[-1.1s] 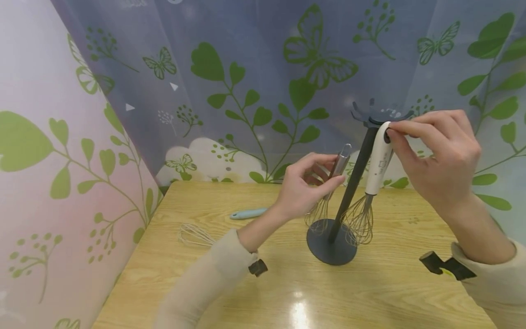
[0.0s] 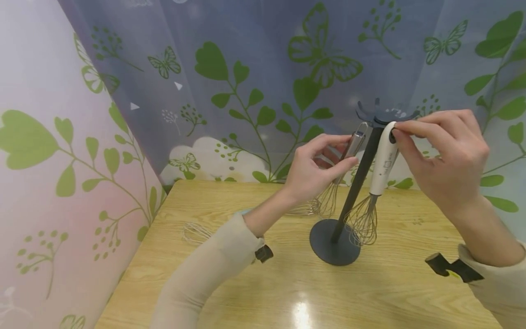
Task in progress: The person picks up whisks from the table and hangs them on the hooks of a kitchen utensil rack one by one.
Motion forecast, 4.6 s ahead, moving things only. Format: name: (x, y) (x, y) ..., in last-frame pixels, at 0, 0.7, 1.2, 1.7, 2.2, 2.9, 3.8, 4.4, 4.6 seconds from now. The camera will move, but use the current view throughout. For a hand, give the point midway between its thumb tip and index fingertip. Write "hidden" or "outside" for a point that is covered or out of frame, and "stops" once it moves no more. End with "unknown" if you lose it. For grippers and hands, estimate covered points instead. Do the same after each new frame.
steel-handled whisk: (342, 168) (349, 164) (351, 169) (354, 171) stops
left hand: (349, 153) (355, 149) (356, 153) (358, 155) (359, 156) (361, 158) (355, 161) (339, 169) (333, 172)

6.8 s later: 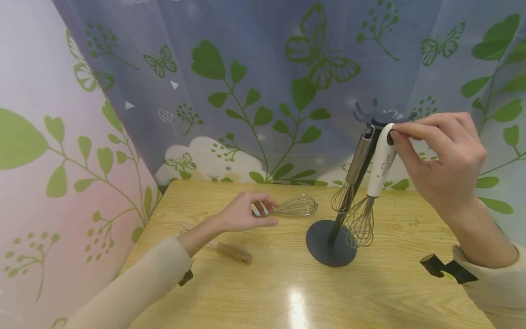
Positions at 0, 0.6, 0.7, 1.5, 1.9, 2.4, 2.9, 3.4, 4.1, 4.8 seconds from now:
left hand: (278, 213) (266, 227) (264, 229) (254, 240) (250, 241) (247, 244) (245, 245) (242, 247) stops

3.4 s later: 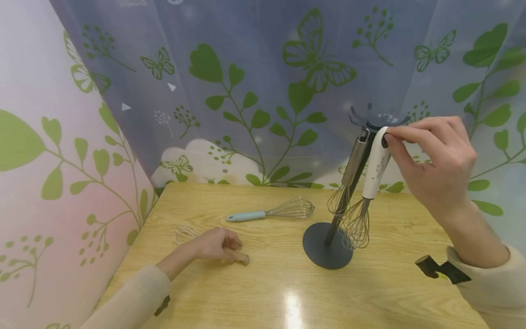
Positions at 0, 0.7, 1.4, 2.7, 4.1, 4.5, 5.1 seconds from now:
wooden-handled whisk: (213, 247) (213, 246) (214, 246) (232, 245) (261, 234) (264, 231) (272, 227)
left hand: (239, 250) (237, 252) (239, 252) (257, 242) (281, 226) (283, 220) (291, 213)

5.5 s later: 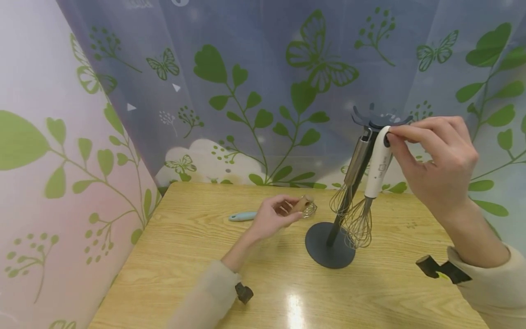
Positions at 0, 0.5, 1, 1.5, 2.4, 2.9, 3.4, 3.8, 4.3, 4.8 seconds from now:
wooden-handled whisk: (282, 221) (291, 218) (296, 213) (301, 207) (306, 194) (312, 187) (316, 177) (317, 169) (319, 165) (320, 157)
left hand: (300, 207) (305, 201) (307, 195) (311, 188) (316, 175) (322, 168) (326, 156) (327, 149) (332, 144) (331, 138)

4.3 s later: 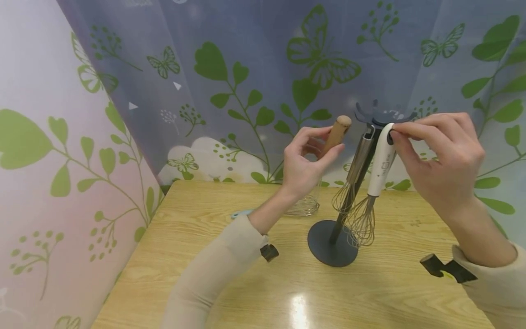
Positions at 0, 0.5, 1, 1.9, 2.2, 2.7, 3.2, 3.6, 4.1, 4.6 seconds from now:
wooden-handled whisk: (321, 163) (322, 155) (325, 151) (327, 148) (326, 148) (325, 146) (326, 147) stops
left hand: (334, 141) (334, 135) (337, 132) (340, 129) (340, 129) (342, 127) (344, 130) (344, 130) stops

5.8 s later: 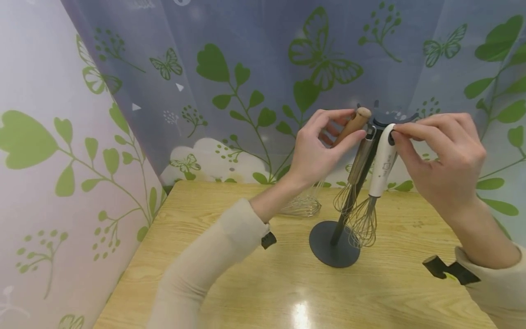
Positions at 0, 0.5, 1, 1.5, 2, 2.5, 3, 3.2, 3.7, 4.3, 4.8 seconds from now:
wooden-handled whisk: (331, 154) (331, 154) (332, 155) (333, 156) (334, 157) (333, 158) (333, 161) (332, 164) (335, 168) stops
left hand: (353, 127) (357, 122) (358, 123) (357, 125) (359, 126) (362, 127) (361, 131) (360, 131) (346, 125) (345, 111) (351, 117)

